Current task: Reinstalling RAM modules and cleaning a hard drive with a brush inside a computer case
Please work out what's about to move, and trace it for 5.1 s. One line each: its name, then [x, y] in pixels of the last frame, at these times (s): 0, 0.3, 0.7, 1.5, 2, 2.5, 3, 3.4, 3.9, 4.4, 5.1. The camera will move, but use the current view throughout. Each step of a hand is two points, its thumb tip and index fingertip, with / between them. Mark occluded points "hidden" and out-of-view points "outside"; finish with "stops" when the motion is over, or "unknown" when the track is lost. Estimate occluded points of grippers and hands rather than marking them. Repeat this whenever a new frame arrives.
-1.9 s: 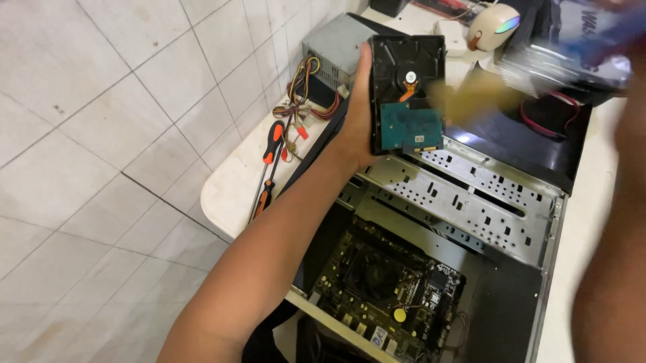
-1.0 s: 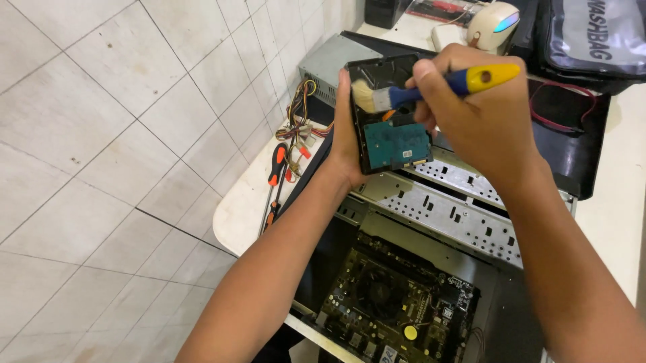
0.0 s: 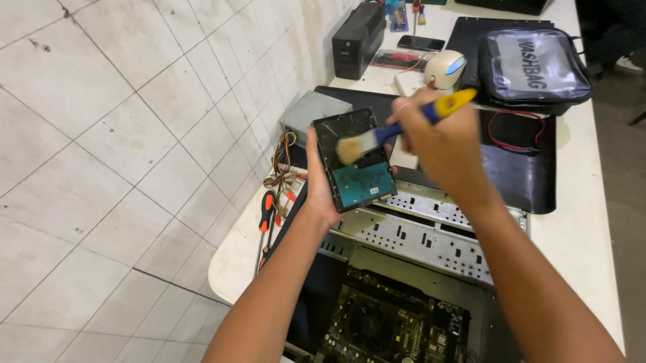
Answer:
Toshiba hard drive: [354, 160] [352, 161] [347, 157] [344, 158] [348, 157] [346, 156] [349, 159] [346, 159] [326, 150] [349, 123] [339, 149]
blue and yellow paintbrush: [407, 126] [428, 116] [395, 139] [411, 134] [391, 135] [413, 124] [379, 124] [401, 134] [372, 124] [398, 114] [400, 131]
left hand: [305, 123]/[376, 134] [301, 125]/[373, 136] [300, 130]/[364, 133] [299, 132]/[365, 132] [302, 132]/[363, 140] [298, 132]/[364, 134] [304, 130]/[368, 132] [301, 131]/[367, 136] [278, 130]/[351, 127] [304, 121]/[339, 106] [287, 140]/[346, 123]
right hand: [395, 106]/[392, 126] [416, 98]/[414, 126] [378, 126]/[393, 158] [406, 113]/[404, 132] [380, 131]/[382, 144] [403, 108]/[402, 131] [368, 127]/[369, 120] [386, 119]/[391, 149] [361, 137]/[353, 126] [367, 127]/[390, 112] [392, 113]/[381, 142]

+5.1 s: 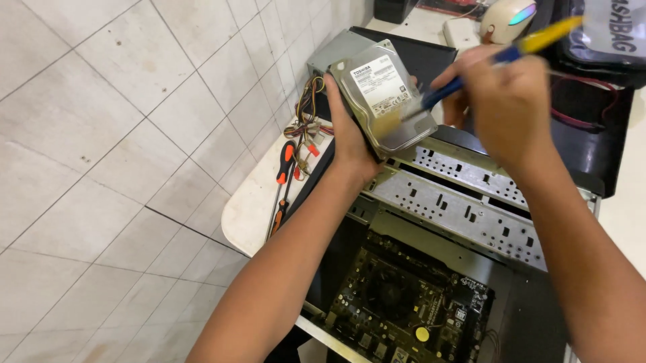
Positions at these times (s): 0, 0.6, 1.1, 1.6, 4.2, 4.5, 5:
Toshiba hard drive: [384, 97] [378, 97] [376, 100] [375, 95] [371, 65] [359, 68] [357, 79]
blue and yellow paintbrush: [474, 77] [451, 108] [528, 64] [468, 100] [519, 33] [493, 58] [455, 64]
left hand: [323, 79]/[395, 65] [326, 80]/[400, 70] [310, 85]/[383, 64] [315, 80]/[385, 70] [372, 101]/[344, 20] [354, 99]/[332, 26] [334, 113]/[329, 42]
right hand: [467, 52]/[444, 90] [432, 93]/[419, 120] [516, 37]/[488, 70] [444, 84]/[427, 105] [597, 11]/[530, 21] [504, 14]/[478, 42] [437, 45]/[427, 67]

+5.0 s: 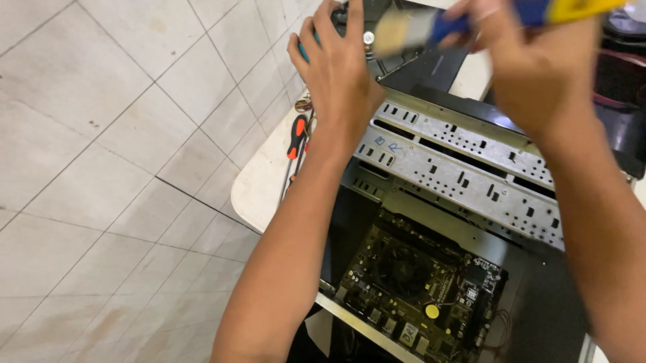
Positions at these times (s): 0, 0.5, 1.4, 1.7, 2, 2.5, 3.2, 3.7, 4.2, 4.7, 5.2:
Toshiba hard drive: [382, 40] [403, 47] [458, 67] [438, 65] [404, 44] [387, 37] [358, 26] [381, 37] [397, 36] [387, 35] [409, 46]
blue and yellow paintbrush: [500, 18] [477, 16] [480, 22] [481, 24] [481, 26] [542, 4] [455, 74] [485, 31] [490, 36] [524, 18] [520, 17]
left hand: [353, 80]/outside [368, 85]/outside [440, 19]/[450, 19] [418, 26]/[405, 37] [360, 17]/[386, 28] [337, 14]/[348, 16] [303, 24]/[347, 16] [311, 8]/outside [346, 5]/[369, 36] [334, 5]/[334, 11] [368, 9]/[363, 5]
right hand: outside/[465, 23] [442, 25]/[433, 23] outside outside outside/[469, 16] outside/[520, 16] [431, 50]/[432, 64] [465, 16]/[453, 19] [476, 3]/[476, 27] outside/[511, 6] unknown

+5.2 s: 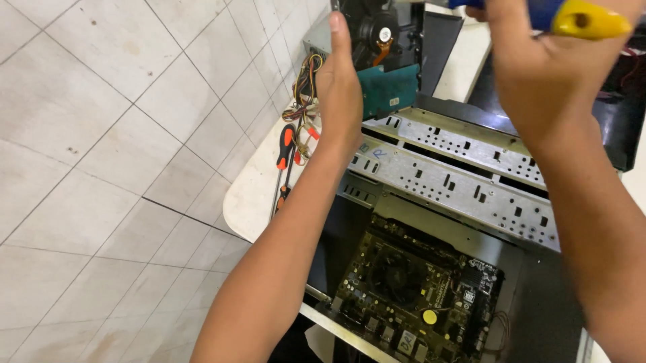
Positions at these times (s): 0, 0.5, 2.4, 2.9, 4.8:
Toshiba hard drive: [384, 55] [391, 58] [372, 65] [384, 58] [385, 63]
blue and yellow paintbrush: [487, 22] [481, 22] [535, 37] [448, 39] [485, 43]
left hand: [336, 24]/[336, 17] [346, 26]/[369, 18] [311, 37]/[321, 83] [328, 38]/[350, 78] [346, 23]/[398, 57]

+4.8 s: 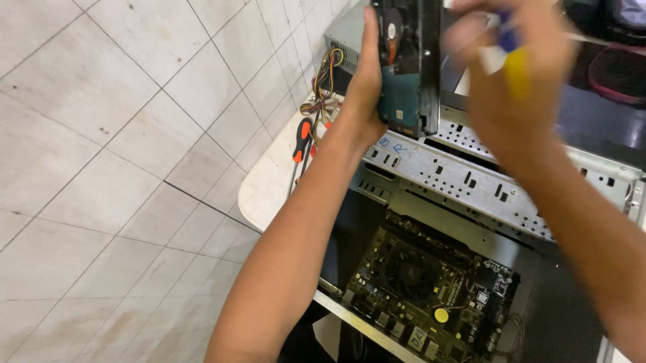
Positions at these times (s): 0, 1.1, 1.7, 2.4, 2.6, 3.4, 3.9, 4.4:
Toshiba hard drive: [408, 58] [382, 48] [370, 51] [383, 69] [371, 63] [311, 63] [318, 52] [372, 60]
blue and yellow paintbrush: [511, 40] [498, 73] [504, 47] outside outside [477, 60] [509, 12] [529, 19]
left hand: [372, 17]/[420, 53] [371, 21]/[390, 10] outside/[400, 38] [340, 11]/[434, 19] [321, 6]/[409, 23] [257, 60]/[326, 47] [263, 28]/[327, 25] [354, 4]/[371, 23]
right hand: [490, 19]/[476, 28] [510, 23]/[476, 72] outside/[468, 41] outside outside [465, 30]/[442, 48] [572, 3]/[520, 6] outside/[505, 24]

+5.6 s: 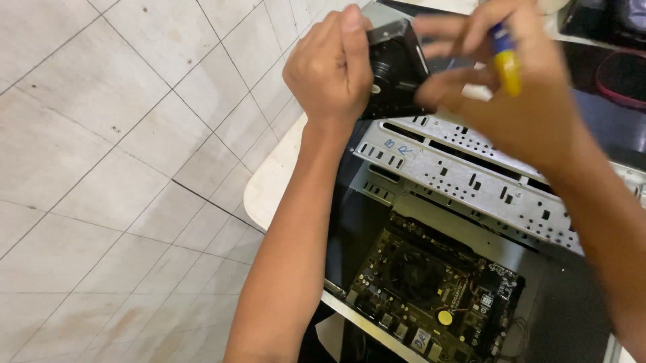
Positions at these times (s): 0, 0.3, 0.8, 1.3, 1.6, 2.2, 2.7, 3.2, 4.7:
Toshiba hard drive: [389, 71] [409, 66] [420, 30] [370, 66] [390, 82] [391, 82] [383, 60] [425, 26] [371, 35]
blue and yellow paintbrush: [503, 45] [521, 32] [558, 38] [539, 60] outside [512, 88] [575, 8] [530, 31] [527, 50]
left hand: [348, 21]/[370, 39] [391, 10]/outside [338, 18]/[403, 5] [346, 3]/[381, 45] [385, 12]/[380, 34] [386, 11]/[372, 41] [349, 4]/[351, 13] [331, 3]/[403, 7] outside
right hand: [444, 61]/[462, 58] [444, 60]/[490, 48] [465, 40]/[529, 33] [616, 4]/[529, 32] outside [496, 53]/[485, 96] outside [476, 37]/[502, 18] [490, 28]/[481, 44]

